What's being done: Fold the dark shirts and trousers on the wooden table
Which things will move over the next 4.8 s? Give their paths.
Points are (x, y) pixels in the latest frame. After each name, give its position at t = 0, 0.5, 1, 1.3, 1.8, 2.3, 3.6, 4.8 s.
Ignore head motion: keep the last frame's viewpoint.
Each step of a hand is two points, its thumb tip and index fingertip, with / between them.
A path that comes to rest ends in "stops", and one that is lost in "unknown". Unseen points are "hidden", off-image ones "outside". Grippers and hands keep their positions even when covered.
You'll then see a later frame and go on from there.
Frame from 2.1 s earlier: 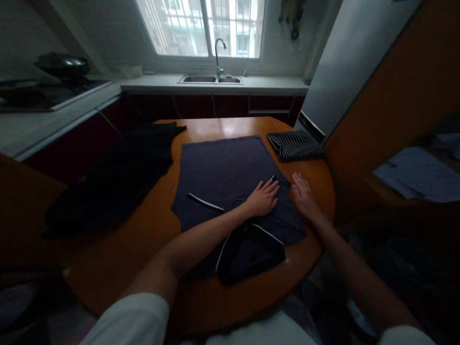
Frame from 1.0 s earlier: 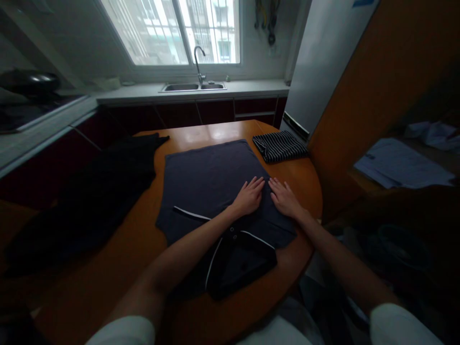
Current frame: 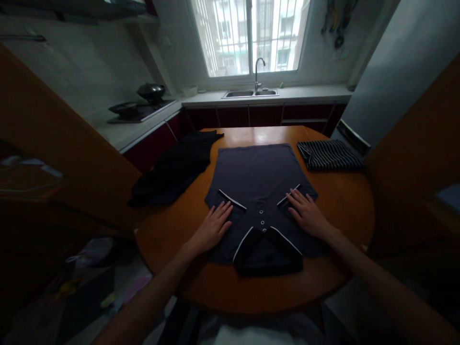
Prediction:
left hand: (231, 221)/(235, 206) (236, 198)/(238, 189) (237, 199)/(238, 189) (236, 199)/(238, 189) (237, 199)/(232, 187) (238, 201)/(235, 188) (232, 261)/(254, 248) (234, 233)/(238, 221)
right hand: (289, 208)/(286, 195) (279, 196)/(279, 197) (281, 208)/(283, 211) (280, 198)/(281, 198) (286, 192)/(293, 181) (288, 191)/(296, 180) (304, 259)/(288, 252) (292, 234)/(284, 227)

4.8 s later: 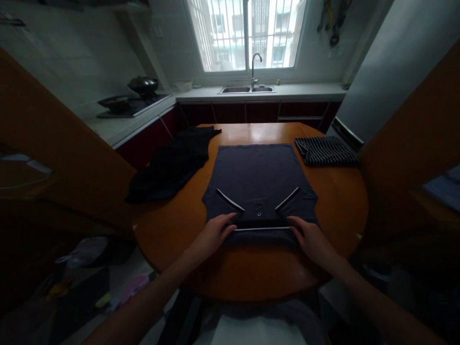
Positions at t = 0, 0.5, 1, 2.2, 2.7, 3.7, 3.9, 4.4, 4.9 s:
left hand: (236, 226)/(239, 214) (219, 248)/(222, 242) (219, 244)/(224, 237) (213, 254)/(214, 249) (209, 255)/(213, 254) (241, 257)/(237, 231) (229, 263)/(226, 235) (226, 265)/(229, 239) (200, 260)/(218, 252)
right hand: (291, 226)/(284, 219) (297, 237)/(292, 228) (329, 243)/(322, 236) (274, 243)/(267, 225) (272, 244)/(267, 225) (266, 247)/(262, 226) (266, 247)/(263, 224) (302, 247)/(301, 223) (327, 257)/(311, 245)

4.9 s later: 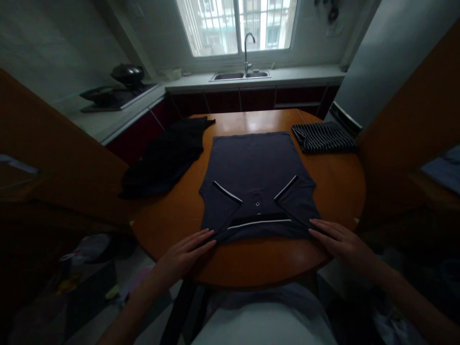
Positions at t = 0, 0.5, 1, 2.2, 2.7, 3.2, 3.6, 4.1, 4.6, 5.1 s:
navy polo shirt: (257, 182) (256, 183) (257, 183) (255, 169) stops
left hand: (199, 250)/(217, 242) (199, 245)/(210, 240) (200, 246)/(214, 240) (214, 173)/(213, 176) (213, 164)/(212, 166) (213, 162)/(212, 164) (213, 161)/(214, 158) (243, 178)/(241, 165) (230, 174)/(229, 163) (221, 183)/(220, 172)
right hand: (324, 241)/(309, 231) (333, 238)/(317, 231) (335, 238)/(321, 231) (295, 169)/(298, 173) (290, 159)/(292, 162) (290, 157)/(290, 159) (290, 154)/(289, 155) (261, 173)/(263, 161) (274, 168)/(277, 157) (288, 170)/(291, 162)

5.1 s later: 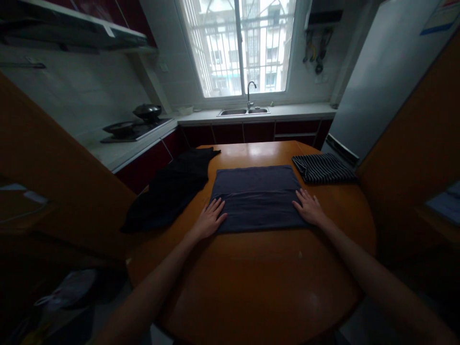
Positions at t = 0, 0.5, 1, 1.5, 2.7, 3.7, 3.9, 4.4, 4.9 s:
navy polo shirt: (259, 197) (257, 198) (258, 219) (257, 220) (258, 215) (259, 217) (259, 217) (257, 219) (256, 222)
left hand: (226, 214)/(225, 202) (203, 234)/(213, 228) (191, 257)/(198, 251) (215, 210)/(212, 214) (249, 234)/(252, 214) (193, 248)/(195, 231) (203, 214)/(202, 204) (216, 186)/(217, 181) (215, 184)/(215, 182)
right hand: (293, 201)/(295, 192) (314, 224)/(305, 221) (322, 245)/(319, 248) (296, 206)/(298, 208) (266, 229)/(262, 211) (320, 231)/(314, 219) (308, 203)/(306, 201) (291, 180)/(294, 180) (287, 180)/(289, 178)

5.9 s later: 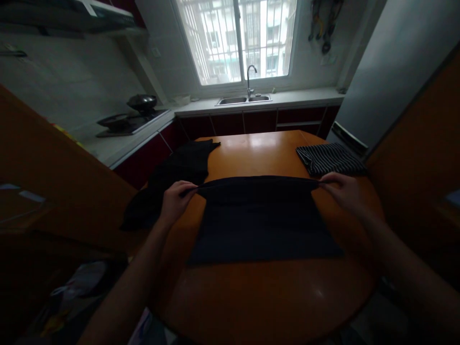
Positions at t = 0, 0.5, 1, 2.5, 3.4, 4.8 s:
navy polo shirt: (261, 217) (262, 229) (262, 228) (259, 228) (259, 230) (268, 232)
left hand: (197, 190)/(198, 189) (190, 241)/(196, 240) (192, 253)/(197, 251) (219, 224)/(211, 209) (262, 218)/(263, 203) (206, 228)/(207, 218)
right hand: (319, 183)/(320, 183) (331, 233)/(325, 233) (336, 242)/(329, 241) (307, 214)/(315, 201) (265, 216)/(263, 202) (250, 229)/(249, 213)

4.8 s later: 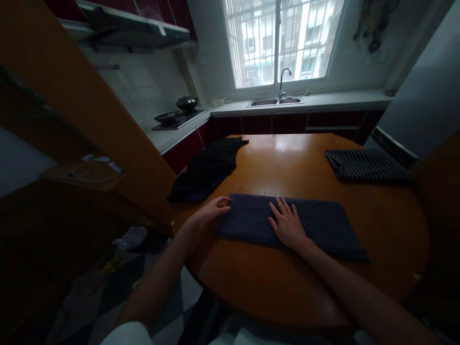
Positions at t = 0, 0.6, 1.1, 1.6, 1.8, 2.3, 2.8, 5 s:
navy polo shirt: (286, 224) (286, 222) (310, 223) (312, 217) (317, 222) (318, 223) (312, 226) (342, 211)
left hand: (232, 208)/(232, 201) (236, 210)/(237, 196) (302, 217)/(305, 188) (304, 204)/(313, 192) (318, 215)/(324, 202) (324, 218)/(331, 206) (315, 212)/(322, 203) (308, 202)/(312, 193)
right hand: (270, 218)/(270, 204) (271, 216)/(275, 201) (300, 198)/(290, 201) (321, 206)/(316, 195) (332, 213)/(327, 203) (341, 219)/(334, 205) (322, 207)/(322, 194) (352, 187)/(353, 182)

